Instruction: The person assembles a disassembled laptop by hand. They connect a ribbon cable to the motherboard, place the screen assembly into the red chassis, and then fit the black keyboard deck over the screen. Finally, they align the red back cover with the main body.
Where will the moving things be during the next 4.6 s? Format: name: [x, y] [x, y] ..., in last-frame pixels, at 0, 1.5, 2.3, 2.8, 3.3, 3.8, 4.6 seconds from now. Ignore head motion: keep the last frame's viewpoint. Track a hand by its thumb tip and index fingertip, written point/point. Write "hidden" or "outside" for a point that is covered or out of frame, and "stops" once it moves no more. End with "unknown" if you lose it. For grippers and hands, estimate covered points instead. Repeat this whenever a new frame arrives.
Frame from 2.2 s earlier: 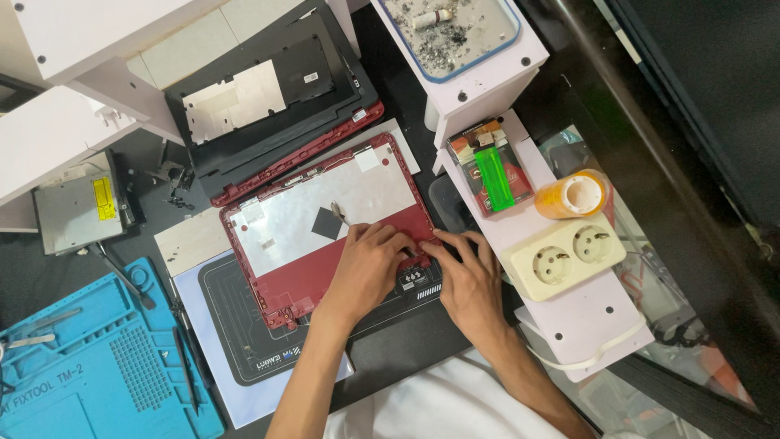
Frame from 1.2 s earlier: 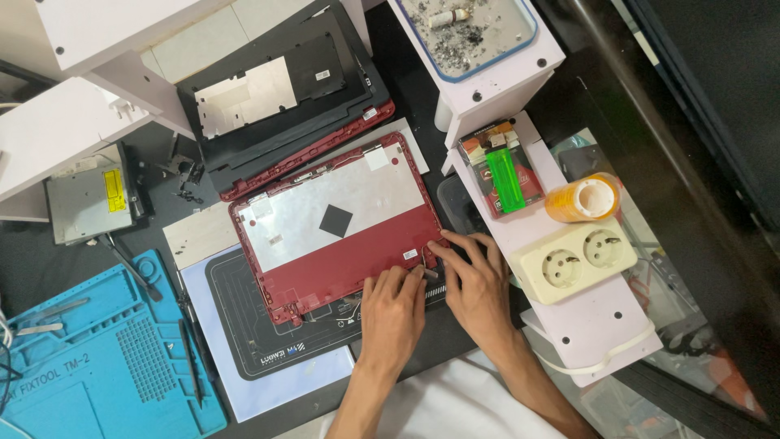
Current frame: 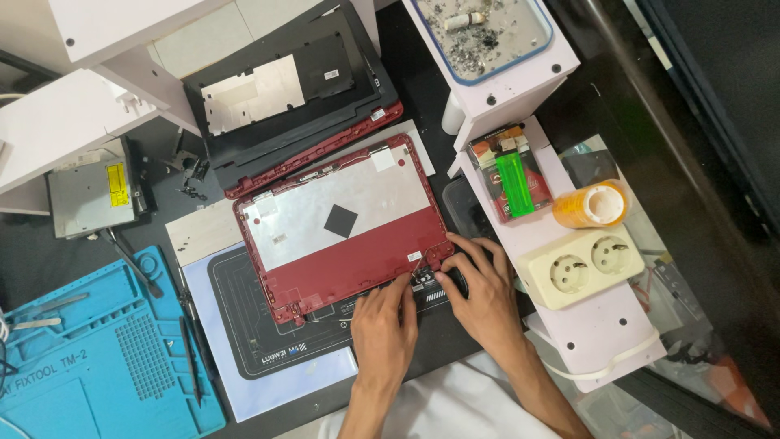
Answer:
thin black display cable: [417, 271] [431, 276] [422, 277] [432, 268] [419, 267] [429, 264] [434, 266]
left hand: [406, 290]/[406, 274] [430, 302]/[432, 291] [428, 297]/[423, 299] [428, 281]/[428, 266] [399, 262]/[398, 253] [438, 278]/[427, 252] [418, 269]/[424, 255]

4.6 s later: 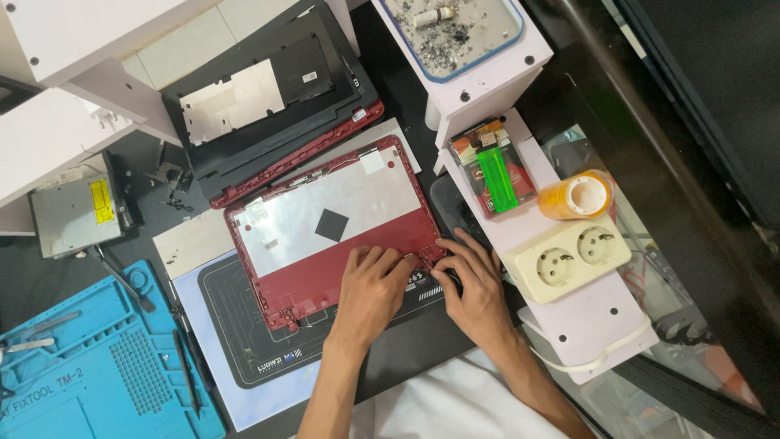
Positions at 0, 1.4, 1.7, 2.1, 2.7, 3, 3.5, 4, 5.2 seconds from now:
thin black display cable: [423, 267] [429, 308] [428, 309] [406, 301] [412, 282] [415, 273] [404, 296] [406, 295] [415, 278]
left hand: [406, 271]/[412, 257] [405, 272]/[418, 259] [405, 271]/[418, 259] [406, 271]/[417, 258] [406, 272]/[417, 259] [406, 270]/[416, 260] [402, 265]/[404, 259] [383, 265]/[389, 258] [400, 273]/[413, 261]
right hand: [437, 271]/[443, 269] [432, 296]/[430, 286] [431, 296]/[429, 292] [426, 294]/[422, 291] [419, 292]/[416, 286] [425, 279]/[428, 267] [429, 275]/[425, 262] [428, 277]/[423, 264] [430, 278]/[430, 269]

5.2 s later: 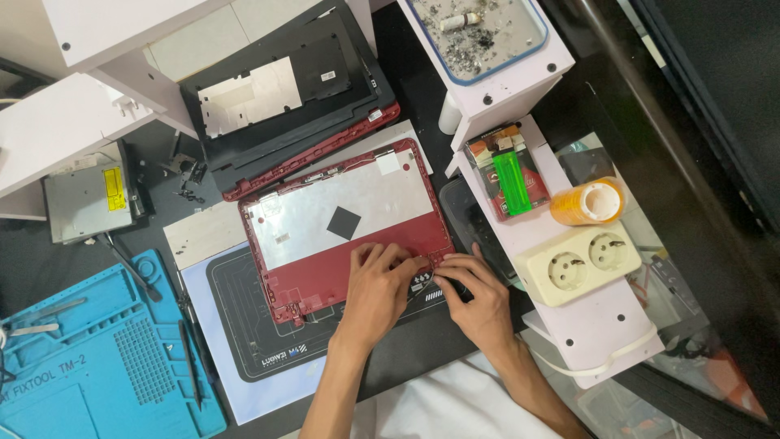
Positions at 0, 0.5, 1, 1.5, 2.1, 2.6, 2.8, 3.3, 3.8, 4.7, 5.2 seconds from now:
thin black display cable: [424, 278] [425, 277] [422, 282] [417, 293] [414, 296] [413, 298] [413, 297] [410, 297] [410, 288] [404, 301] [416, 287]
left hand: [410, 272]/[424, 261] [402, 277]/[415, 261] [403, 279]/[423, 261] [405, 270]/[417, 260] [390, 273]/[393, 267] [381, 270]/[386, 265] [384, 273]/[389, 266] [389, 275]/[388, 275] [399, 291]/[393, 292] [401, 326]/[388, 314] [415, 315]/[414, 312]

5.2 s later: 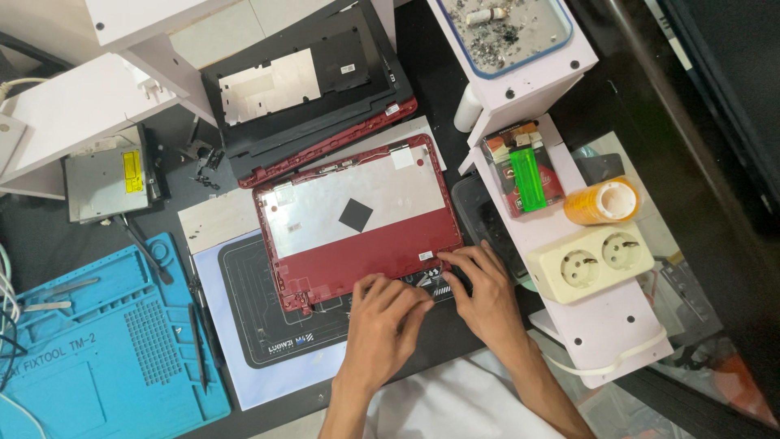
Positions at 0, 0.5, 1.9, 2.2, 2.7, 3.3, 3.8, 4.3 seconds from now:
thin black display cable: [427, 278] [428, 260] [445, 266] [442, 267] [435, 265] [434, 264] [431, 265] [426, 269]
left hand: [425, 305]/[424, 302] [419, 278]/[423, 279] [434, 283]/[445, 263] [430, 289]/[444, 262] [435, 290]/[437, 276] [431, 283]/[432, 269] [424, 282]/[423, 267] [418, 290]/[414, 282]

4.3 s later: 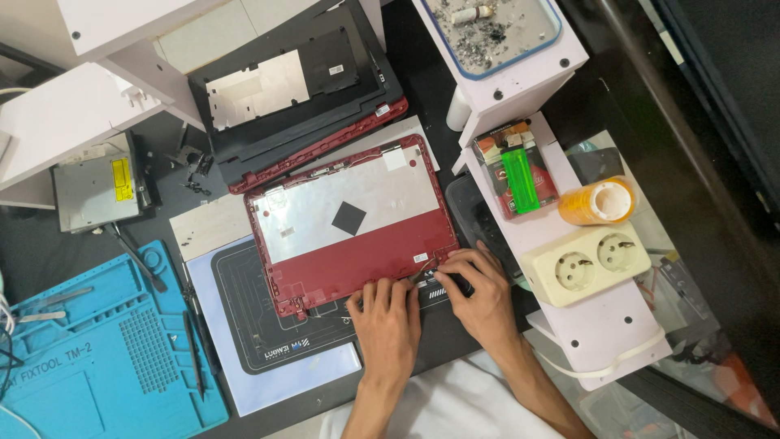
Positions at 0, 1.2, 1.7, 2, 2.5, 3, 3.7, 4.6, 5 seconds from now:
thin black display cable: [420, 272] [415, 277] [411, 273] [408, 273] [406, 273] [403, 274] [393, 276] [376, 280] [370, 289]
left hand: [413, 293]/[408, 285] [392, 294]/[405, 277] [393, 285]/[403, 273] [398, 274]/[399, 268] [396, 279]/[394, 270] [389, 287]/[392, 273] [386, 284]/[383, 279] [354, 288]/[362, 276] [355, 300]/[362, 289]
right hand: [440, 274]/[444, 268] [441, 277]/[431, 264] [441, 281]/[429, 267] [442, 284]/[425, 270] [444, 283]/[421, 274] [432, 282]/[422, 273] [406, 273]/[413, 267] [401, 276]/[409, 267] [404, 282]/[386, 280]

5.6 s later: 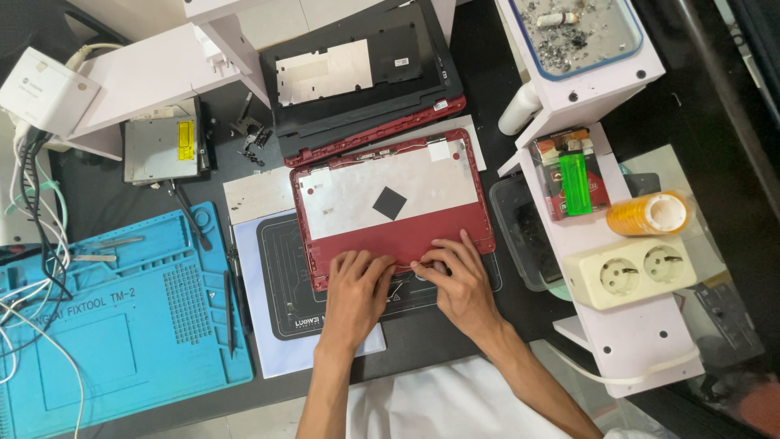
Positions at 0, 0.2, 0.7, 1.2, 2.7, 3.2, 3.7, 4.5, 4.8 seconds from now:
thin black display cable: [403, 270] [399, 270] [397, 265] [401, 269] [394, 270] [386, 268] stops
left hand: [390, 268]/[391, 259] [385, 274]/[386, 266] [385, 269]/[384, 259] [392, 274]/[392, 263] [384, 271]/[383, 265] [365, 265]/[373, 263] [362, 283]/[375, 267] [372, 267]/[373, 257] [367, 276]/[373, 261]

